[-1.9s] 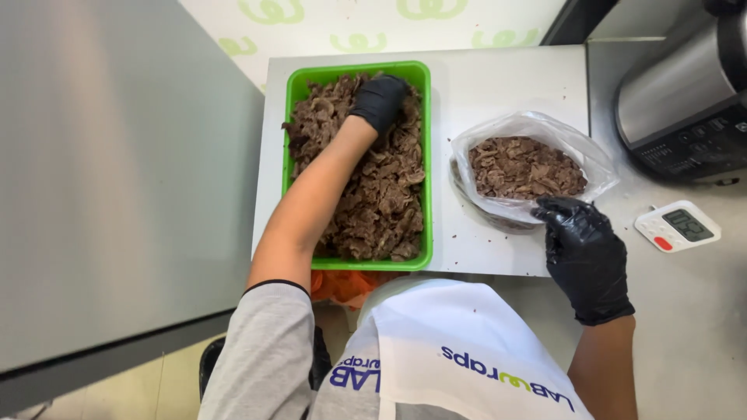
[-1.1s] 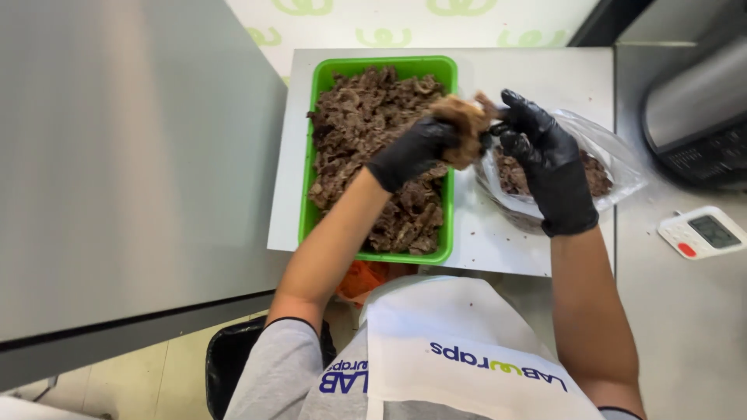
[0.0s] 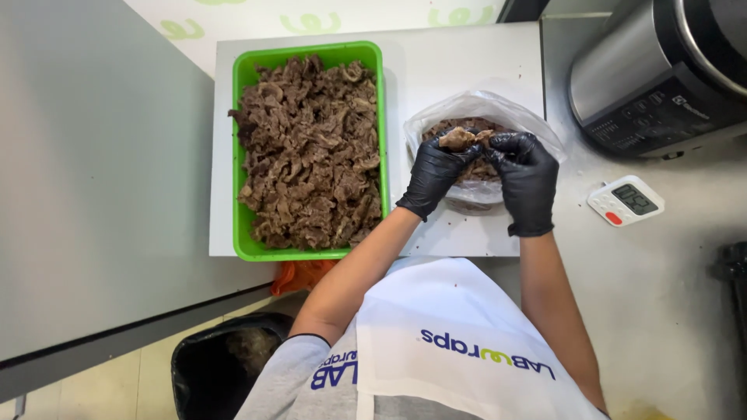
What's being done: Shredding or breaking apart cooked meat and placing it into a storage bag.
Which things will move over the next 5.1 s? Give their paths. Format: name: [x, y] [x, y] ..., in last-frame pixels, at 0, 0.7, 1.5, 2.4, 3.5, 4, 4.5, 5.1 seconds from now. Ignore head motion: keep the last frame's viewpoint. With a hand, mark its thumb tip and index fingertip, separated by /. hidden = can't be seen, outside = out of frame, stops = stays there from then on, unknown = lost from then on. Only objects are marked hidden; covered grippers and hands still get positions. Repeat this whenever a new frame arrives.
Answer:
large fatty piece of cooked meat: [461, 139] [429, 124] [484, 135] [478, 154] [490, 147] [496, 155] [535, 144] [497, 152]
left hand: [484, 150]/[476, 144] [456, 141]/[444, 123] [469, 145]/[459, 127] [473, 140]/[471, 127] [479, 152]/[475, 130] [485, 150]/[473, 146] [468, 142]/[464, 130] [485, 141]/[481, 130]
right hand: [487, 150]/[496, 138] [516, 147]/[526, 132] [498, 135]/[507, 112] [483, 154]/[492, 136] [475, 154]/[487, 138] [477, 155]/[486, 143] [516, 136]/[526, 128] [506, 137]/[498, 101]

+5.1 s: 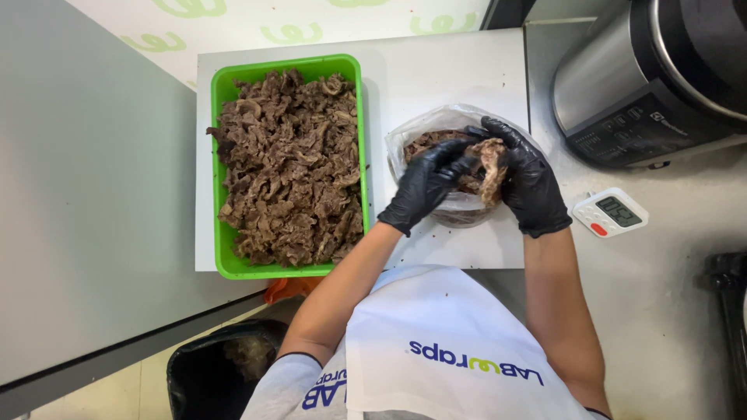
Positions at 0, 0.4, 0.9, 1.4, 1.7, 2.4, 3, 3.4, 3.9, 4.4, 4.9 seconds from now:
large fatty piece of cooked meat: [490, 166] [479, 169] [501, 177] [472, 148] [462, 139] [460, 150] [446, 137] [451, 140] [466, 154] [459, 156] [448, 147]
left hand: [477, 156]/[474, 144] [464, 148]/[464, 139] [455, 149]/[452, 145] [472, 153]/[466, 136] [461, 146]/[454, 137] [448, 142]/[457, 156] [445, 151]/[449, 133] [465, 158]/[456, 142] [457, 156]/[453, 150] [471, 171]/[459, 155] [447, 153]/[437, 131]
right hand: [499, 150]/[490, 112] [482, 175]/[484, 140] [499, 167]/[509, 142] [472, 149]/[479, 145] [459, 151]/[464, 143] [465, 169]/[471, 164] [441, 172]/[461, 151] [465, 159]/[467, 148] [494, 152]/[490, 146] [472, 158]/[473, 151] [480, 157]/[480, 138]

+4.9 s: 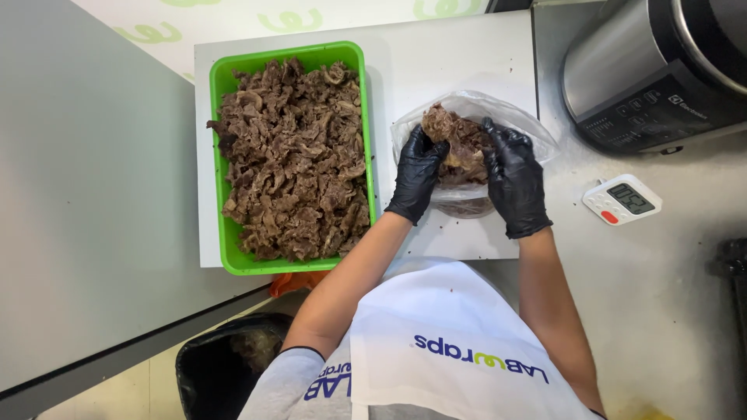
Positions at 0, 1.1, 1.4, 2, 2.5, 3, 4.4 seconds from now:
large fatty piece of cooked meat: [451, 135] [463, 139] [464, 129] [455, 144] [442, 119] [416, 105] [454, 149]
left hand: [449, 142]/[439, 119] [458, 147]/[456, 124] [465, 156]/[452, 127] [459, 152]/[457, 127] [449, 104]/[451, 110] [408, 89]/[430, 101] [457, 168]/[455, 153]
right hand: [483, 146]/[484, 126] [504, 142]/[505, 140] [480, 144]/[481, 130] [462, 147]/[463, 144] [475, 174]/[482, 157] [493, 167]/[489, 147] [517, 140]/[507, 142]

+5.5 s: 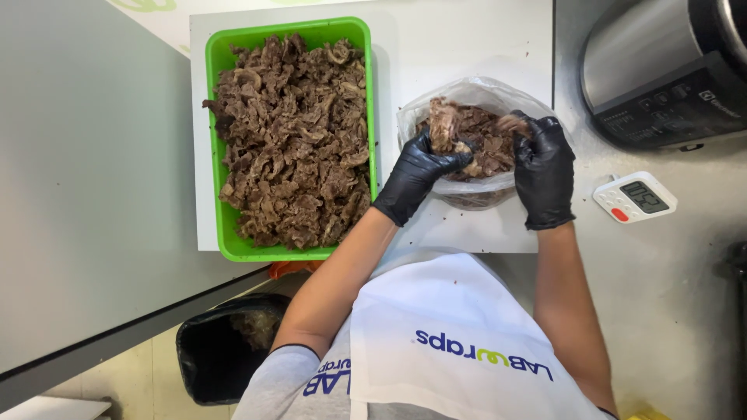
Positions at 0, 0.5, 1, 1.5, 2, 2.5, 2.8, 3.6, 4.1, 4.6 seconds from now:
large fatty piece of cooked meat: [445, 128] [474, 133] [483, 137] [445, 105] [469, 131] [471, 153] [447, 161] [471, 147] [449, 138] [385, 134]
left hand: [473, 160]/[461, 133] [493, 181]/[484, 139] [487, 131]/[474, 113] [446, 95]/[456, 88] [462, 126]/[454, 108] [471, 147]/[478, 134] [441, 158]/[448, 155] [485, 153]/[484, 141] [431, 111]/[444, 121] [363, 109]/[398, 99]
right hand: [514, 131]/[513, 116] [468, 143]/[486, 119] [485, 142]/[497, 125] [488, 164]/[492, 126] [481, 144]/[496, 119] [496, 148]/[487, 134] [523, 140]/[514, 126] [487, 151]/[485, 139] [485, 155]/[472, 125] [497, 125]/[498, 124]

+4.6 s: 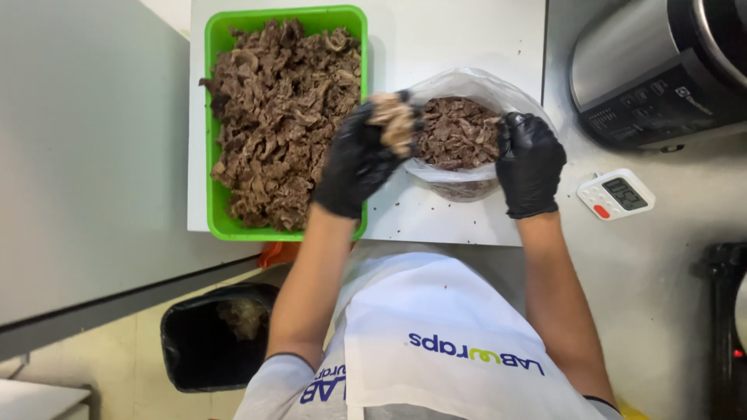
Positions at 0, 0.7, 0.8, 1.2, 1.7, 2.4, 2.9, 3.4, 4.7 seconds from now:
large fatty piece of cooked meat: [393, 123] [205, 371] [203, 363] hidden hidden hidden hidden hidden hidden
handful of cooked meat slices: hidden hidden hidden hidden hidden [303, 95] [328, 91] [355, 79] [474, 147]
left hand: [374, 96]/[409, 89] [203, 350]/[210, 358] [200, 344]/[205, 350] [226, 292]/[221, 281] [261, 101]/[271, 77] [246, 99]/[231, 54] [304, 103]/[294, 96] [254, 51]/[270, 44] [459, 111]/[474, 118]
right hand: [503, 122]/[504, 121] [505, 128]/[487, 115] [503, 126]/[486, 110] [484, 153]/[471, 139] [479, 167]/[467, 149] [293, 128]/[287, 92] [333, 107]/[329, 79] [359, 77]/[345, 66] [485, 160]/[489, 121]

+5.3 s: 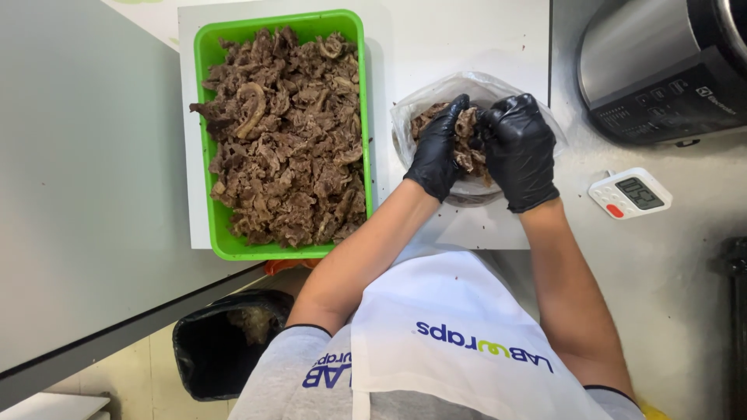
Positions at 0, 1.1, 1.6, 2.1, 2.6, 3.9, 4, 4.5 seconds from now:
handful of cooked meat slices: [468, 140] [454, 142] [465, 150] [462, 132] [458, 125] [439, 105] [450, 111] [462, 134]
left hand: [471, 99]/[473, 103] [438, 107]/[452, 105] [456, 117]/[460, 111] [468, 136]/[456, 123] [479, 135]/[470, 117] [458, 114]/[453, 109] [467, 121]/[463, 112] [465, 105]/[475, 112]
right hand: [481, 118]/[481, 120] [490, 143]/[490, 143] [478, 132]/[486, 113] [482, 136]/[483, 122] [482, 138]/[483, 128] [546, 143]/[557, 127] [546, 138]/[569, 128] [474, 127]/[475, 115]

